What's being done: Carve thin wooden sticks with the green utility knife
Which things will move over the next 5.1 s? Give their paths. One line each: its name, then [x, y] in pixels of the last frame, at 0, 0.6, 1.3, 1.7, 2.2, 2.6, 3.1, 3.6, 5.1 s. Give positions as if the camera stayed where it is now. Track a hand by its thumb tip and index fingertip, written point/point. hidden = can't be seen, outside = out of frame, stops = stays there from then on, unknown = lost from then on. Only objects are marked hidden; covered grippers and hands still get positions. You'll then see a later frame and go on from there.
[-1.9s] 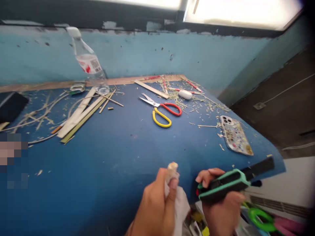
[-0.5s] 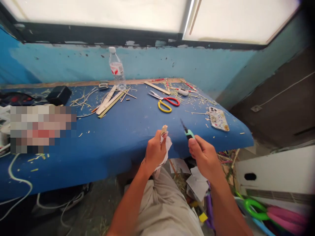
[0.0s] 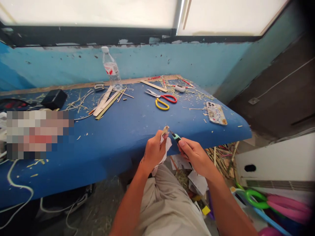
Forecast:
green and black utility knife: [178, 139] [179, 137] [180, 139] [180, 138] [184, 138] [180, 134] [187, 137] [182, 137] [181, 137]
right hand: [179, 142]/[183, 152] [176, 140]/[184, 150] [180, 141]/[176, 145] [173, 141]/[181, 148] [182, 141]/[186, 145] [182, 138]/[182, 140] [180, 139]/[188, 146] [180, 141]/[183, 145] [176, 142]/[182, 145]

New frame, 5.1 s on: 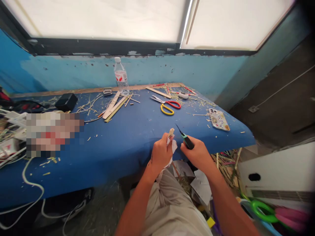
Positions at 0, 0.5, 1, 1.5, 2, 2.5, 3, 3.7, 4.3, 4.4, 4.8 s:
green and black utility knife: [187, 140] [184, 143] [182, 142] [177, 138] [186, 141] [185, 134] [179, 149] [169, 151] [167, 149] stops
wooden sticks wrapped in pale pink cloth: [168, 149] [170, 150] [170, 150] [170, 147] [169, 153] [106, 138] [124, 147] [124, 148] [123, 148] [123, 149] [124, 151]
left hand: [171, 138]/[172, 139] [172, 140]/[173, 141] [172, 139]/[172, 139] [169, 138]/[169, 136] [169, 137]/[170, 140] [123, 130]/[119, 124] [157, 143]/[151, 140] stops
right hand: [183, 145]/[188, 148] [181, 150]/[186, 152] [180, 147]/[182, 148] [180, 144]/[180, 142] [179, 140]/[181, 140] [179, 136]/[180, 128] [178, 152]/[176, 150] [169, 152]/[169, 152] [166, 152]/[167, 152] [166, 153]/[168, 154] [165, 155]/[168, 159]

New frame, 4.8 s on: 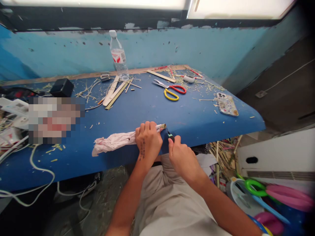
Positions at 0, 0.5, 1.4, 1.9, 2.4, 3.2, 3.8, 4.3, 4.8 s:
green and black utility knife: [170, 136] [169, 134] [170, 131] [171, 133] [171, 134] [171, 133] [170, 130] [171, 132] [171, 133]
right hand: [170, 141]/[173, 145] [168, 137]/[172, 141] [171, 138]/[172, 141] [171, 137]/[172, 141] [171, 139]/[173, 142] [171, 137]/[174, 141] [169, 133]/[171, 138] [171, 136]/[172, 141] [170, 135]/[172, 140]

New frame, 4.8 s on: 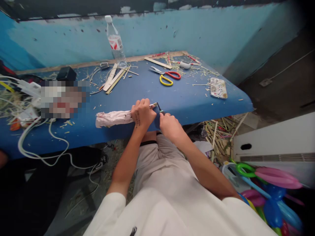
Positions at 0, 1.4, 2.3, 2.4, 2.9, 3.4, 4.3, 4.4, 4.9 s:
green and black utility knife: [162, 113] [161, 113] [164, 117] [164, 117] [162, 117] [161, 115] [161, 120] [160, 117] [161, 120]
left hand: [152, 107]/[151, 107] [151, 106]/[150, 107] [151, 111]/[147, 112] [150, 111]/[147, 112] [150, 111]/[147, 112] [150, 112]/[147, 114] stops
right hand: [161, 114]/[164, 119] [160, 112]/[162, 119] [165, 118]/[164, 125] [165, 119]/[163, 126] [163, 118]/[162, 126] [160, 119]/[162, 123] [160, 124]/[164, 127] [159, 121]/[162, 124] [161, 124]/[164, 127]

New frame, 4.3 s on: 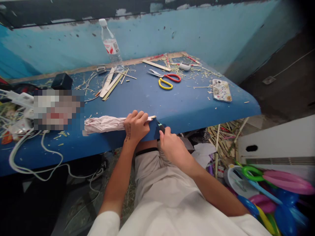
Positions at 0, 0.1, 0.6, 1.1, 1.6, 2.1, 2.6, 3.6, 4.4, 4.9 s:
green and black utility knife: [161, 128] [160, 124] [162, 127] [161, 128] [163, 125] [163, 126] [162, 123] [160, 121] [163, 122] [160, 120]
left hand: [147, 120]/[146, 123] [146, 120]/[146, 123] [148, 119]/[146, 122] [149, 116]/[146, 120] [148, 114]/[146, 116] [148, 114]/[146, 116] [149, 114]/[146, 116] [149, 115]/[147, 118] [149, 113]/[146, 115] [149, 113]/[147, 115]
right hand: [161, 132]/[164, 135] [159, 129]/[163, 132] [161, 132]/[165, 135] [160, 131]/[164, 133] [162, 128]/[164, 133] [162, 125]/[163, 134] [161, 122]/[161, 132] [158, 124]/[160, 131] [162, 124]/[163, 131] [158, 119]/[159, 129]

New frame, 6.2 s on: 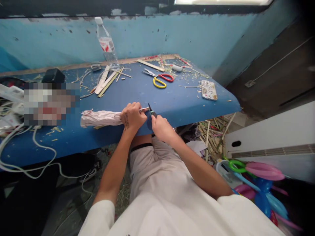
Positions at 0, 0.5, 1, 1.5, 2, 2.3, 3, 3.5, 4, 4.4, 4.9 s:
green and black utility knife: [153, 114] [162, 111] [178, 108] [178, 109] [176, 108] [177, 110] [177, 111] [168, 75] [135, 68] [140, 66] [143, 68]
wooden sticks wrapped in pale pink cloth: [115, 118] [117, 118] [112, 116] [114, 110] [114, 119] [116, 118] [117, 118] [122, 86] [113, 85] [117, 81] [120, 83]
left hand: [144, 109]/[142, 111] [144, 107]/[142, 109] [141, 112]/[139, 108] [134, 109]/[140, 100] [134, 115]/[133, 112] [135, 111]/[133, 108] [137, 113]/[133, 111] [126, 65]/[127, 68] [118, 67]/[120, 71] [128, 67]/[127, 76] [131, 73]/[129, 78]
right hand: [153, 117]/[155, 123] [159, 111]/[159, 120] [177, 107]/[174, 112] [178, 108]/[175, 112] [176, 109]/[173, 114] [175, 110]/[173, 114] [172, 110]/[174, 118] [164, 78]/[167, 86] [135, 73]/[135, 69] [141, 70]/[140, 67] [138, 68]/[144, 72]

